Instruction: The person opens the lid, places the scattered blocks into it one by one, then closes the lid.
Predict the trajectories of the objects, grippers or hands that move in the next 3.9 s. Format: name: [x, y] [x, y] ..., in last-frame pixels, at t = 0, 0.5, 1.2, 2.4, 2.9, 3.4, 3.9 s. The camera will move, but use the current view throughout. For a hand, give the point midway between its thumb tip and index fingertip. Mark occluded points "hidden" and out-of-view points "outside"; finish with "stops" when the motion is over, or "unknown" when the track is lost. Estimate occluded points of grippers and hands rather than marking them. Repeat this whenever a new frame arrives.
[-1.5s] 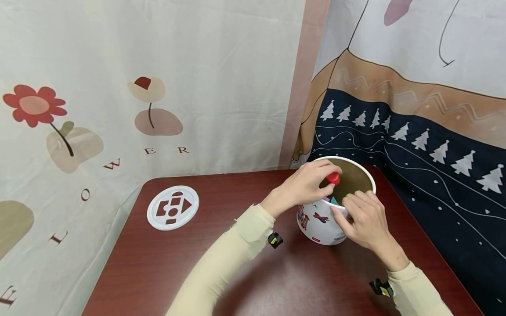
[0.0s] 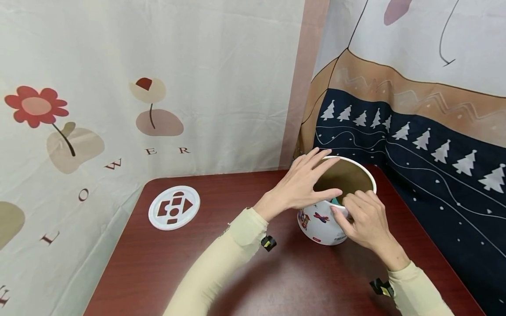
white round lid with shape cutouts: [174, 207] [174, 207] [174, 207] [175, 208] [173, 212] [175, 207] [199, 184]
left hand: [332, 176] [293, 179] [216, 201] [175, 228] [175, 230] [178, 224] [200, 203]

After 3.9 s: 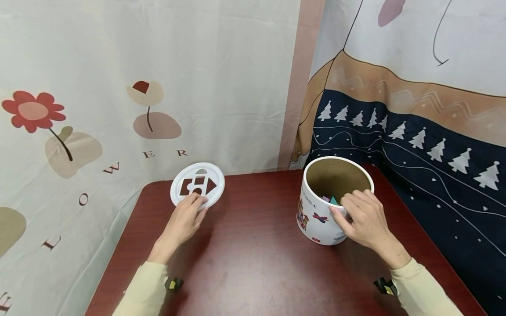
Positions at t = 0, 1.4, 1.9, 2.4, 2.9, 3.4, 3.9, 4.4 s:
white round lid with shape cutouts: [198, 186] [300, 153] [327, 163] [339, 179] [337, 180] [339, 180] [338, 180] hidden
left hand: [199, 206] [295, 180] [318, 190] [329, 203] [329, 205] [323, 182] [314, 175] unknown
right hand: [334, 211] [338, 204] [364, 183] [363, 177] [355, 182] stops

